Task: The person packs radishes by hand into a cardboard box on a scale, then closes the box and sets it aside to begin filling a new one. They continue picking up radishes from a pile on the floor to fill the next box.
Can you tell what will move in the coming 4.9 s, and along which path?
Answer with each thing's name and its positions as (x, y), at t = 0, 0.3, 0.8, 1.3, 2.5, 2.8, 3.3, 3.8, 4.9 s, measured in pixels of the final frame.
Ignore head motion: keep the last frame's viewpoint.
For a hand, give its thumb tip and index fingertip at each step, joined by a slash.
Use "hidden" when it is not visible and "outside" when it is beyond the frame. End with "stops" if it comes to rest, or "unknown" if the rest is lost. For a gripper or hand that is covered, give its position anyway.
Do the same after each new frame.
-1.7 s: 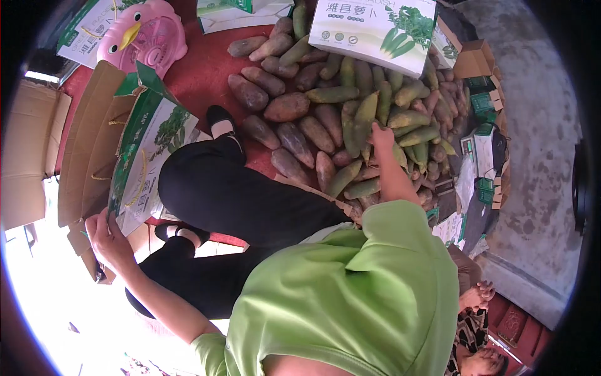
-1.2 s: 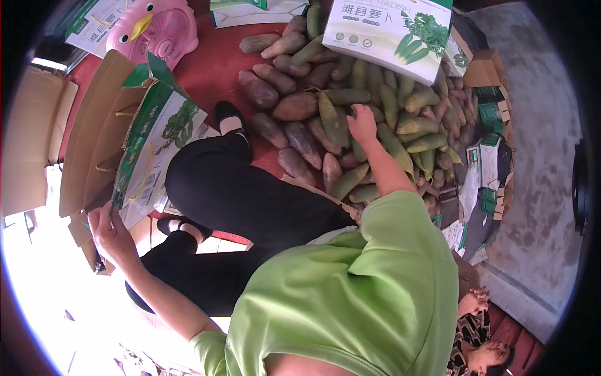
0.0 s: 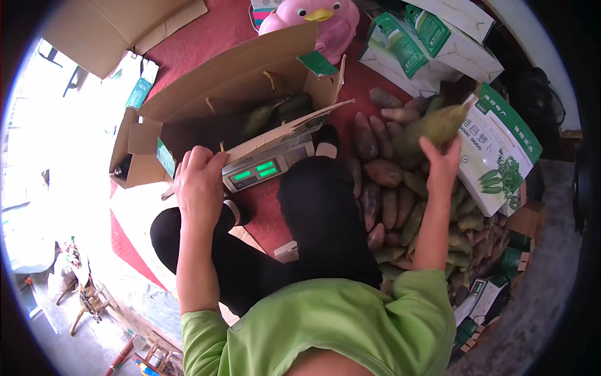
green and white cardboard radish box: (246, 115) (240, 118) (256, 121) (269, 114) (276, 113) (268, 112) (246, 107) (234, 112) (276, 115)
thick green radish with a root tail: (430, 132) (347, 51) hidden hidden hidden hidden hidden hidden hidden
dark green radish: (455, 242) (455, 242) (455, 242) (455, 242) (434, 208) (424, 192) (392, 177) (343, 68) hidden
left hand: (219, 167)/(223, 157) (218, 163)/(221, 156) (215, 158)/(220, 150) (216, 151)/(219, 143) (216, 151)/(217, 144) (213, 154)/(218, 144) (220, 170)/(223, 155) (220, 171)/(221, 158) (217, 153)/(219, 138)
right hand: (423, 139)/(441, 121) (342, 74)/(350, 29) (356, 61)/(355, 53) (412, 202)/(416, 201) (407, 211)/(420, 201) (396, 204)/(413, 199) (395, 198)/(404, 192) (364, 99)/(363, 53) (403, 225)/(406, 216)

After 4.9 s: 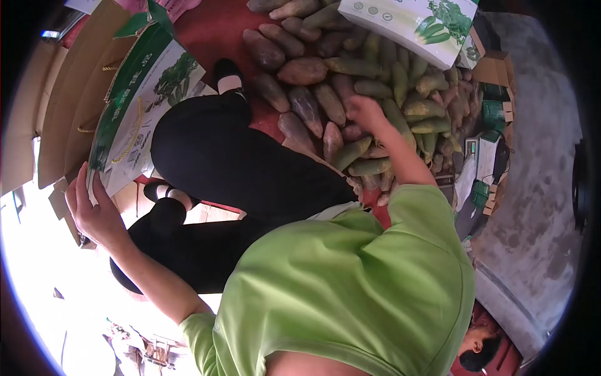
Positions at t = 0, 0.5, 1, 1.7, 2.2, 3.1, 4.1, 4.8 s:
green and white cardboard radish box: (117, 99) (115, 107) (112, 117) (114, 115) (113, 114) (114, 103) (118, 112) (111, 115)
green radish with a thin root: (351, 153) hidden hidden (315, 65) hidden hidden hidden hidden
long green radish with a yellow tip: (354, 67) (354, 67) (354, 67) (354, 67) (354, 67) (354, 67) (354, 67) (333, 43)
left hand: (92, 175)/(85, 163) (88, 178)/(81, 163) (99, 179)/(91, 176) (97, 180)/(90, 179) (93, 176)/(88, 177) (83, 178)/(75, 168) (80, 175)/(71, 170) (91, 181)/(85, 178)
right hand: (349, 114)/(348, 103) (348, 163)/(337, 157) (333, 161)/(326, 156) (322, 72)/(329, 46) unknown

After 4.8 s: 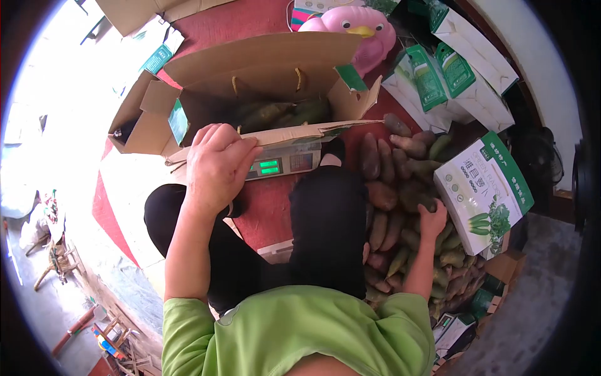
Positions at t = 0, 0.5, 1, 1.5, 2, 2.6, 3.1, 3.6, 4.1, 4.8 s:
green and white cardboard radish box: (268, 105) (269, 107) (270, 105) (280, 114) (275, 119) (272, 116) (271, 105) (269, 103) (277, 120) (267, 102)
long green radish with a yellow tip: (420, 197) (440, 100) (289, 108) (289, 108) (289, 108) (289, 108) (289, 108) (289, 108) (289, 108) hidden
left hand: (253, 149)/(252, 141) (252, 146)/(251, 137) (248, 143)/(247, 128) (238, 133)/(240, 117) (219, 124)/(220, 109) (138, 111)/(143, 105) (148, 102)/(158, 114) (163, 110)/(175, 113) (169, 125)/(175, 122) (150, 107)/(163, 113)
right hand: (422, 207)/(436, 200) (471, 144)/(495, 123) (381, 83)/(395, 68) (406, 205)/(410, 200) (377, 238)/(380, 237) (383, 236)/(385, 234) (401, 174)/(400, 170) (369, 85)/(357, 86) (382, 109)/(371, 108) (370, 82)/(359, 83)

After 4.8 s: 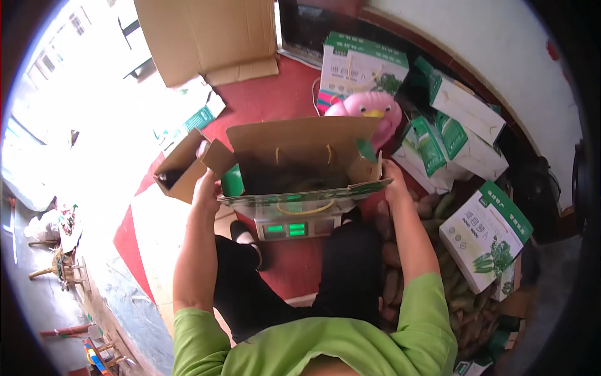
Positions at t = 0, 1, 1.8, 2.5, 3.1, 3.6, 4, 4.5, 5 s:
green and white cardboard radish box: (302, 174) (167, 297) (208, 325) stops
green and white cardboard radish box: (485, 235) (485, 235) (485, 235) (486, 232) (482, 241) (469, 266) (466, 265) (467, 264) (471, 254)
left hand: (213, 163)/(222, 170) (125, 325)/(132, 324) (139, 302)/(144, 300) (212, 212)/(214, 198) (312, 209)/(319, 200) (297, 199)/(301, 191) stops
right hand: (380, 158)/(372, 159) (192, 266)/(203, 264) (300, 185)/(299, 173) (485, 279)/(491, 289) (459, 279)/(466, 274) (474, 303)/(473, 303) (476, 311)/(474, 309) (486, 303)/(479, 303) (492, 275)/(495, 278)

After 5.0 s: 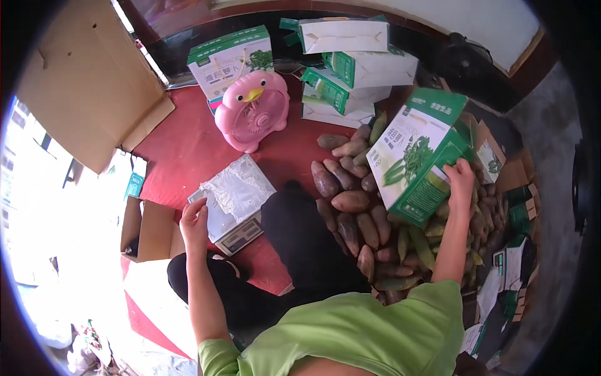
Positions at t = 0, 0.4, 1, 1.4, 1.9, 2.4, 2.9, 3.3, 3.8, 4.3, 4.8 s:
green and white cardboard radish box: (420, 158) (358, 114) (184, 152) (206, 181) (226, 175) (228, 183) (229, 184) (229, 182) (225, 182) (216, 179) (210, 185)
slender green radish: hidden hidden hidden hidden hidden (404, 235) (404, 235) (400, 234) (398, 233) (395, 233) (333, 182)
left hand: (204, 209)/(204, 201) (201, 206)/(199, 197) (127, 237)/(114, 229) (202, 212)/(188, 197) (198, 211)/(201, 204) stops
right hand: (446, 165)/(451, 166) (419, 155)/(426, 145) (276, 151)/(269, 137) (274, 160)/(267, 150) (315, 193)/(313, 187) (385, 236)/(387, 232) (403, 256)/(405, 259) (393, 254)/(394, 257) (393, 244)/(396, 248) (396, 239)/(400, 244) (361, 207)/(360, 202)

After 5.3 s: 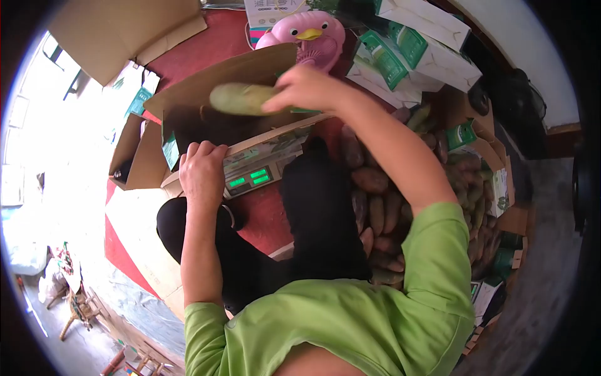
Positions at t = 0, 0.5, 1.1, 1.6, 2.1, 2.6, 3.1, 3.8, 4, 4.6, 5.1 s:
green and white cardboard radish box: (239, 127) (241, 117) (263, 122) (263, 121) (253, 116) (241, 120) (234, 123) (244, 119) (255, 119) (265, 119) (253, 117)
long tapered green radish: (421, 248) (421, 248) (421, 248) (422, 253) (418, 257) (406, 239) (357, 97) (226, 101) hidden hidden hidden
pale green radish: hidden hidden hidden hidden hidden hidden hidden hidden (425, 210) (387, 216) (386, 216)
right hand: (270, 112)/(281, 101) (231, 133)/(231, 117) (379, 170)/(382, 166) (415, 233)/(423, 228) (405, 241)/(409, 236) (404, 239)/(412, 232) (382, 120)/(374, 88) (233, 112)/(225, 101) (331, 107)/(331, 95) (396, 208)/(403, 209) (388, 210)/(404, 215)

